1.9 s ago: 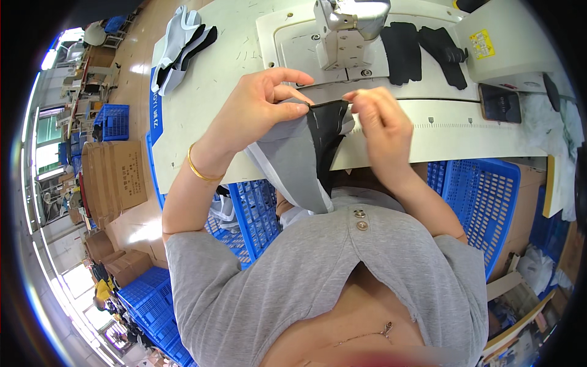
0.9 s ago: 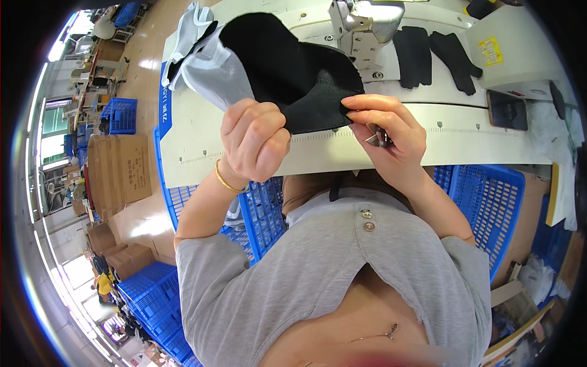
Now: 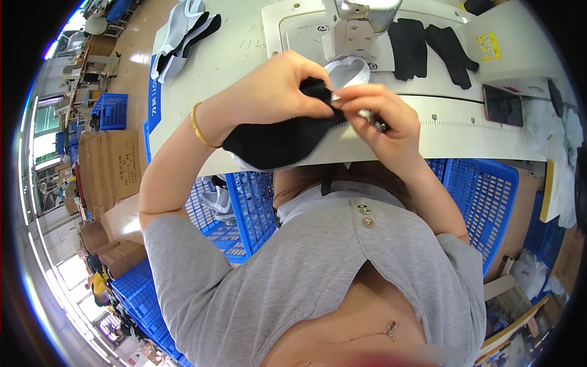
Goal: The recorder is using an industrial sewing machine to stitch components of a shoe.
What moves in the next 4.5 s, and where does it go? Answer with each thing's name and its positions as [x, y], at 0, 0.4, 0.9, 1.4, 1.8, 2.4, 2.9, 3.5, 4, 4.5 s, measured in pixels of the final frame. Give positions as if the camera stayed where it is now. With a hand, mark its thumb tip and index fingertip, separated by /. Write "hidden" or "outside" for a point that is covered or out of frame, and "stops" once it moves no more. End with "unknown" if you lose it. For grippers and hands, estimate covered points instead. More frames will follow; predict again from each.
gray and black shoe upper: [284, 133] [193, 69] [303, 131] [322, 138] [328, 134] [332, 146] [326, 141] [333, 140] [337, 137] [330, 107]
metal thread snips: [371, 119] [372, 129] [325, 93] [327, 75] [343, 85] [363, 98] [378, 139] [356, 98] [384, 82] [392, 82]
left hand: [324, 115]/[325, 102] [198, 46]/[178, 58] [278, 80]/[277, 62] [299, 76]/[309, 71] [297, 78]/[306, 73] [324, 106]/[328, 72] [325, 92]/[323, 91] [327, 94]/[329, 89] [324, 87]/[326, 86] [275, 91]/[268, 86]
right hand: [351, 112]/[349, 105] [340, 120]/[330, 103] [314, 107]/[324, 83] [318, 89]/[336, 69] [350, 70]/[358, 66] [346, 111]/[345, 101] [356, 147]/[367, 114] [350, 107]/[356, 102] [368, 93]/[374, 88] [370, 85]/[383, 91]

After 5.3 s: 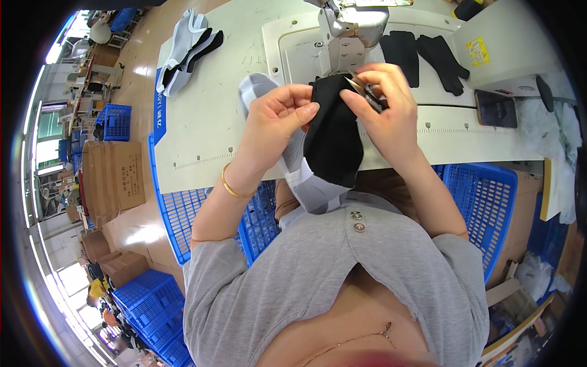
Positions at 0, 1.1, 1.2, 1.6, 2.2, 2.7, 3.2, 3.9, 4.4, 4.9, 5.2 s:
gray and black shoe upper: [323, 142] [335, 149] [337, 148] [327, 128] [326, 130] [291, 129] [206, 215] hidden hidden hidden hidden
gray and black shoe upper: [187, 50] [187, 50] [187, 50] [187, 50] [187, 50] [187, 50] [198, 47] [206, 46] [256, 106] [333, 133] [334, 153]
metal thread snips: [367, 94] [341, 94] [342, 95] [348, 119] [338, 120] [388, 96] [349, 111] [357, 134] [312, 126] [368, 130] [385, 120]
left hand: [316, 107]/[321, 97] [330, 108]/[337, 99] [331, 111]/[337, 104] [316, 100]/[320, 95] [316, 101]/[320, 96] [241, 118]/[240, 116] [188, 210]/[187, 211] [191, 61]/[185, 64] [294, 151]/[286, 156] [319, 107]/[318, 84] [293, 121]/[306, 108]
right hand: [347, 95]/[362, 85] [338, 106]/[352, 90] [339, 107]/[353, 91] [341, 130]/[350, 120] [335, 133]/[343, 122] [386, 110]/[375, 111] [352, 114]/[344, 116] [343, 136]/[341, 142] [288, 127]/[289, 98] [345, 125]/[344, 114] [362, 137]/[360, 126]

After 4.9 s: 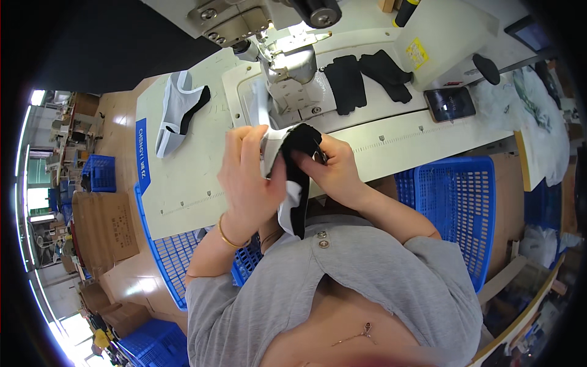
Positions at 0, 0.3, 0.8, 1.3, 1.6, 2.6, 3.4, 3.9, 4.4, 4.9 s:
gray and black shoe upper: [289, 165] [294, 181] [298, 179] [303, 176] [291, 175] [314, 184] [318, 183] [313, 180] [312, 180] [290, 164]
metal thread snips: [321, 156] [336, 143] [336, 147] [374, 53] [384, 51] [329, 135] [326, 129] [358, 131] [329, 146] [326, 135]
black fabric piece: [386, 74] [386, 74] [386, 74] [386, 74] [386, 74] [299, 173] [300, 173] [283, 164] [280, 163] [268, 147]
left hand: [272, 145]/[266, 127] [253, 161]/[262, 149] [292, 136]/[290, 152] [272, 130]/[274, 147] [259, 130]/[261, 148] [274, 135]/[287, 132] [282, 139]/[282, 132] [270, 131]/[267, 127] [265, 131]/[262, 125] [263, 106]/[261, 105]
right hand: [300, 156]/[297, 147] [318, 163]/[315, 154] [319, 163]/[316, 158] [384, 57]/[378, 52] [386, 55]/[385, 49] [310, 149]/[314, 154] [309, 147]/[313, 152] [321, 124]/[328, 129] [306, 153]/[307, 138] [299, 133]/[305, 131]

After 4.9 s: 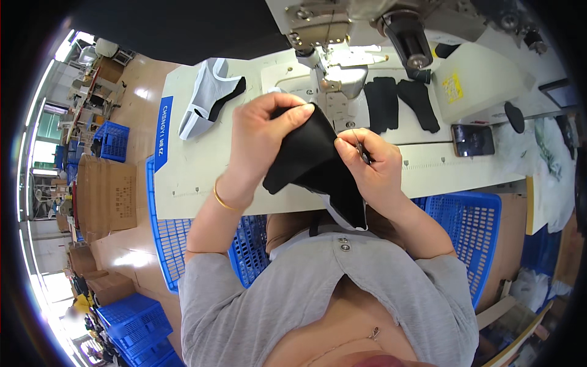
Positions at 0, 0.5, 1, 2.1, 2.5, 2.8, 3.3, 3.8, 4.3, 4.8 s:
gray and black shoe upper: [330, 174] [325, 149] [328, 148] [331, 159] [328, 166] [325, 164] [328, 148] [327, 134] [313, 121] [288, 122]
metal thread snips: [362, 151] [363, 108] [366, 101] [363, 105] [362, 129] [358, 131] [363, 106] [364, 92] [368, 94] [334, 137]
black fabric piece: [301, 151] [296, 113] [300, 107] [288, 89] [289, 90] [286, 89] [287, 75] [277, 66] [282, 66] [281, 73]
left hand: [309, 111]/[305, 110] [310, 74]/[313, 67] [308, 67]/[293, 72] [316, 136]/[326, 113] [316, 135]/[319, 115] [308, 134]/[317, 117] [317, 113]/[318, 99] [311, 99]/[313, 84] [273, 75]/[262, 63] [270, 93]/[273, 86]
right hand: [338, 145]/[343, 144] [340, 108]/[337, 112] [344, 103]/[341, 107] [336, 111]/[333, 112] [334, 144]/[324, 125] [334, 144]/[323, 127] [341, 121]/[326, 109] [341, 105]/[329, 93] [343, 108]/[332, 95] [310, 138]/[309, 134]

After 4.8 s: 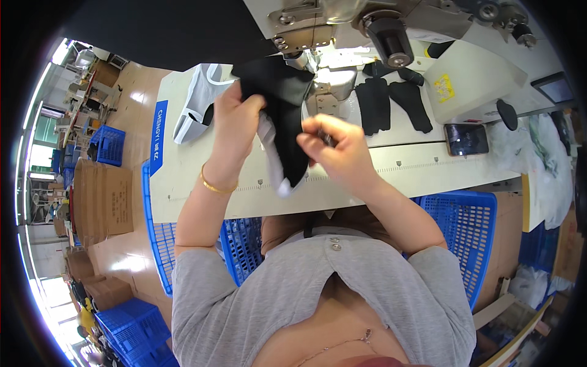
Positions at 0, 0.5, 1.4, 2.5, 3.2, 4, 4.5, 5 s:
gray and black shoe upper: [280, 124] [268, 124] [274, 173] [299, 156] [300, 177] [311, 174] [303, 194] [305, 194]
metal thread snips: [326, 139] [329, 149] [356, 199] [330, 150] [379, 90] [398, 89] [337, 148] [336, 151]
black fabric piece: [273, 76] [272, 80] [297, 155] hidden hidden hidden hidden hidden
black fabric piece: [373, 106] [373, 106] [373, 106] [373, 106] [363, 107] [372, 102] [310, 182] [310, 184]
left hand: [262, 96]/[266, 89] [226, 111]/[222, 118] [253, 145]/[257, 144] [302, 165]/[304, 160] [300, 145]/[292, 148] [303, 143]/[296, 146] [298, 146]/[302, 156] [298, 152]/[305, 159]
right hand: [301, 140]/[301, 136] [308, 150]/[306, 125] [346, 200]/[339, 192] [314, 157]/[317, 154] [372, 98]/[376, 89] [375, 96]/[379, 89] [319, 158]/[324, 157] [316, 159]/[322, 157]

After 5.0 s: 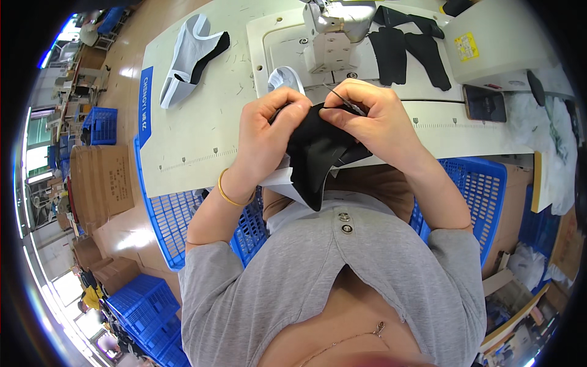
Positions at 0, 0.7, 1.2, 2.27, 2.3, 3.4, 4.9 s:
gray and black shoe upper: [312, 154] [309, 153] [303, 152] [267, 57] [267, 57] [262, 43] [271, 15]
metal thread snips: [349, 104] [383, 98] [380, 97] [375, 51] [376, 51] [369, 49] [362, 47]
black fabric piece: [319, 142] [329, 145] [329, 143] [306, 49] [307, 49] [301, 43] hidden
left hand: [302, 104]/[310, 113] [305, 117]/[303, 115] [304, 115]/[305, 112] [286, 13]/[292, 16] [285, 12]/[291, 15] outside [299, 53]/[311, 37]
right hand: [325, 112]/[331, 110] [352, 110]/[359, 115] [350, 108]/[350, 97] [338, 47]/[331, 48] [339, 46]/[332, 48] [333, 47]/[327, 51] [328, 45]/[308, 36]

